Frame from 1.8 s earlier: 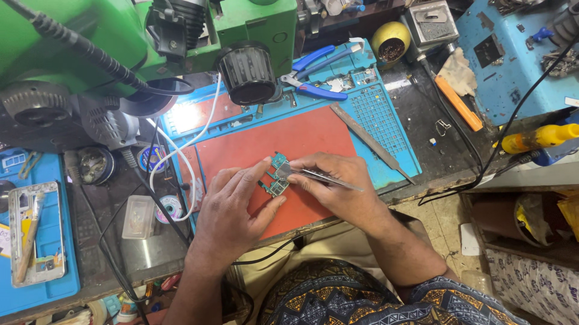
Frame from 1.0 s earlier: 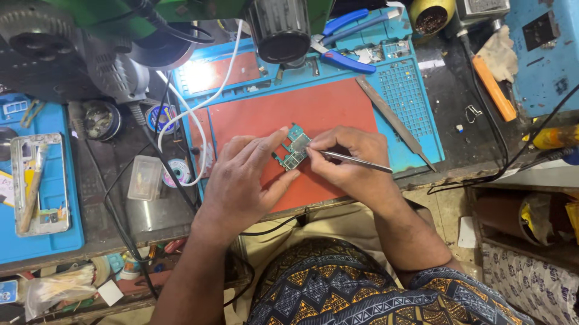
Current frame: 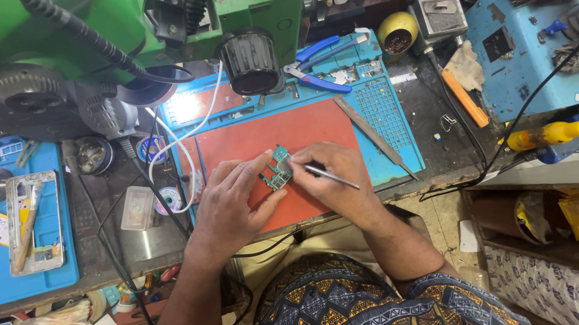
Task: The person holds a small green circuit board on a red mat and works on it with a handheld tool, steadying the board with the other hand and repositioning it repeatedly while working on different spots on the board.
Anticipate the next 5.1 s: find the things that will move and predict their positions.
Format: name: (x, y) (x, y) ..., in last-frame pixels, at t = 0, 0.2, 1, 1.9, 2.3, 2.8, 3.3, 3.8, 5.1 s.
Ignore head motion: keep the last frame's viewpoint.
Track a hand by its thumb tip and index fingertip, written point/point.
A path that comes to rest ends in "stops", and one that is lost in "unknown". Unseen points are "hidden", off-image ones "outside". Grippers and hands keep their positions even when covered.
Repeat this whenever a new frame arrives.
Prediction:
small green circuit board: (279, 168) (279, 167) (278, 166) (279, 167) (279, 166) (280, 167) (279, 172) (280, 181) (270, 177)
thin metal scalpel-like tool: (326, 175) (325, 175) (322, 176) (329, 178) (331, 178) (330, 184) (346, 163) (330, 167) (322, 188)
left hand: (282, 195)/(267, 152) (282, 194)/(268, 151) (281, 194)/(268, 150) (282, 194)/(269, 150) (282, 194)/(269, 150) (283, 194)/(271, 151) (285, 204)/(265, 148) (286, 206)/(257, 144) (283, 206)/(249, 144)
right hand: (293, 169)/(294, 161) (291, 169)/(292, 162) (289, 171)/(290, 161) (295, 172)/(298, 165) (296, 174)/(300, 168) (297, 173)/(301, 166) (306, 156)/(309, 151) (300, 168)/(301, 157) (290, 183)/(292, 178)

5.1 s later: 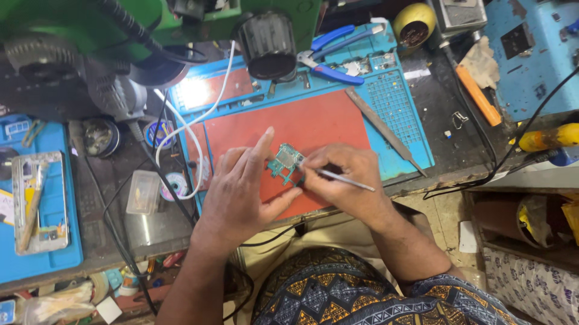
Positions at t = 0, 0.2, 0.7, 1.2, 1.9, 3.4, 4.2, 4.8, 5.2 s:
thin metal scalpel-like tool: (339, 178) (340, 179) (343, 175) (337, 178) (335, 177) (327, 176) (328, 176) (319, 175) (321, 176)
left hand: (297, 194)/(267, 128) (300, 193)/(271, 126) (300, 192)/(272, 127) (300, 194)/(274, 132) (298, 194)/(270, 187) (298, 193)/(269, 188) (298, 193)/(268, 190) stops
right hand: (305, 171)/(308, 166) (308, 170)/(312, 165) (309, 171)/(313, 166) (304, 171)/(309, 162) (305, 168)/(308, 161) (303, 167)/(305, 159) (304, 167)/(304, 158) (297, 168)/(298, 159) (298, 165)/(302, 155)

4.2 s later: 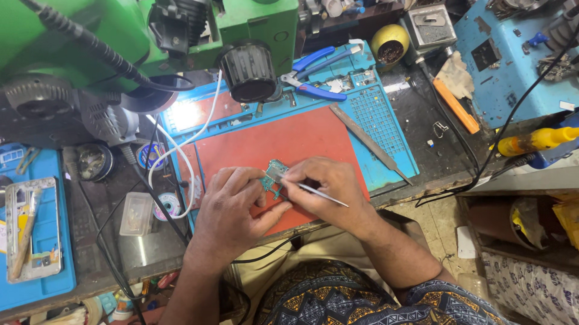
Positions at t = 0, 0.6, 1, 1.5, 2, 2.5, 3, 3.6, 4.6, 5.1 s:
thin metal scalpel-like tool: (313, 191) (305, 191) (307, 191) (312, 187) (305, 193) (310, 190) (300, 193) (303, 195) (300, 195) (306, 190)

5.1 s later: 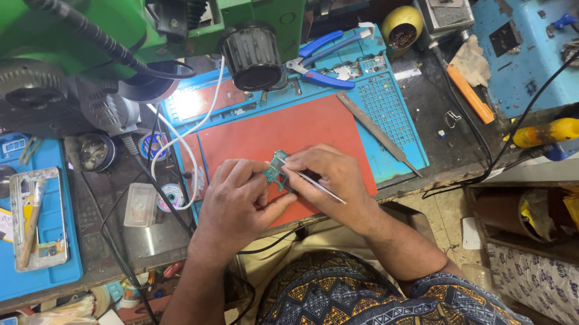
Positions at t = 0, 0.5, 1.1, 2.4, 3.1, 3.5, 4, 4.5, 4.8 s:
thin metal scalpel-like tool: (314, 183) (309, 193) (308, 193) (313, 188) (307, 189) (304, 189) (308, 188) (311, 186) (307, 193)

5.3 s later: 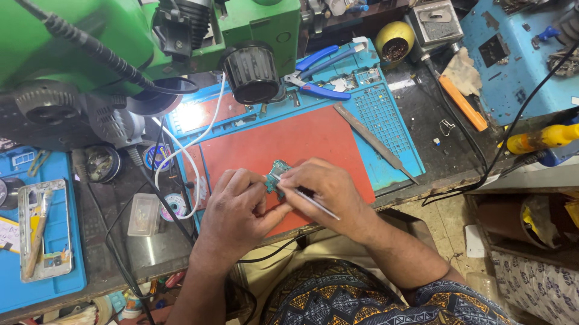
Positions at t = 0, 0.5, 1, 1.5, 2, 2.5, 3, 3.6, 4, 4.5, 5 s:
small green circuit board: (278, 178) (278, 178) (277, 177) (284, 182) (270, 190) (261, 187) (265, 186) (270, 184) stops
thin metal scalpel-like tool: (309, 200) (312, 192) (308, 196) (340, 177) (327, 192) (310, 206) (313, 203) (315, 197) (316, 195) (319, 192) (320, 198)
left hand: (288, 210)/(256, 212) (288, 209)/(256, 212) (289, 210)/(255, 213) (279, 207)/(268, 159) (273, 212)/(247, 157) (267, 210)/(242, 156) (267, 209)/(244, 156) (271, 208)/(252, 155) (272, 206)/(254, 154) (273, 210)/(256, 158) (275, 210)/(258, 157)
right hand: (287, 191)/(286, 179) (287, 189)/(287, 177) (286, 185)/(287, 175) (307, 170)/(307, 159) (295, 186)/(295, 177) (277, 202)/(281, 196) (281, 198)/(284, 192) (285, 195)/(287, 191) (285, 194)/(288, 187) stops

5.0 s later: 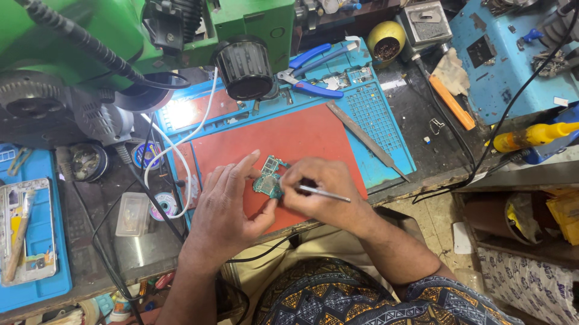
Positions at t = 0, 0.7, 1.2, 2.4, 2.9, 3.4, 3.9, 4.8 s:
thin metal scalpel-like tool: (317, 191) (321, 188) (317, 184) hidden (296, 186) (295, 179) (360, 169) (304, 185)
right hand: (285, 189)/(288, 183) (290, 182)/(294, 174) (286, 182)/(285, 171) (287, 187)/(284, 177) (282, 186)/(278, 173) (278, 186)/(279, 181) (317, 168)/(342, 101) (280, 186)/(277, 174)

